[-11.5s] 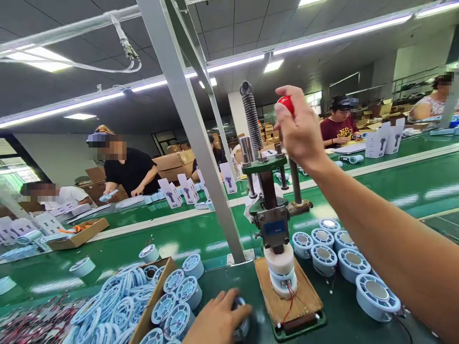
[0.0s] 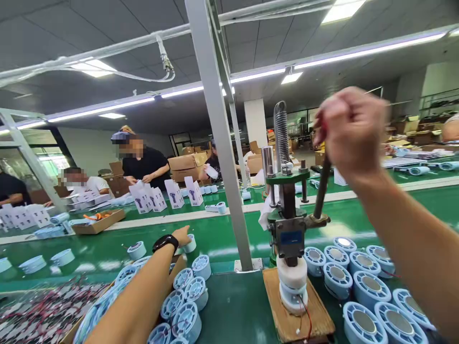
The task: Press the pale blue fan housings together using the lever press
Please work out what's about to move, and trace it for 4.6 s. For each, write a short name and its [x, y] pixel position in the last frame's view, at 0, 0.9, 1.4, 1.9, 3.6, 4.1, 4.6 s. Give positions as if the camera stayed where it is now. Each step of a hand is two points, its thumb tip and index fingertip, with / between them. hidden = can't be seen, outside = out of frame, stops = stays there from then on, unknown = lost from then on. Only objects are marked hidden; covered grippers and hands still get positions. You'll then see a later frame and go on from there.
press lever with red knob: [325, 172] [315, 164] stops
pale blue fan housing: [293, 294] [297, 292] [402, 301] outside [458, 304] stops
pale blue fan housing: [189, 243] [242, 306] [242, 306] [242, 306] hidden hidden [278, 282]
pale blue plastic ring: hidden hidden hidden [144, 270] hidden hidden [277, 278]
left hand: [199, 232]/[196, 227] [199, 297]/[221, 286] [152, 260]/[151, 264] [146, 264]/[143, 263] unknown
right hand: [326, 109]/[315, 126] [288, 286]/[302, 254] unknown

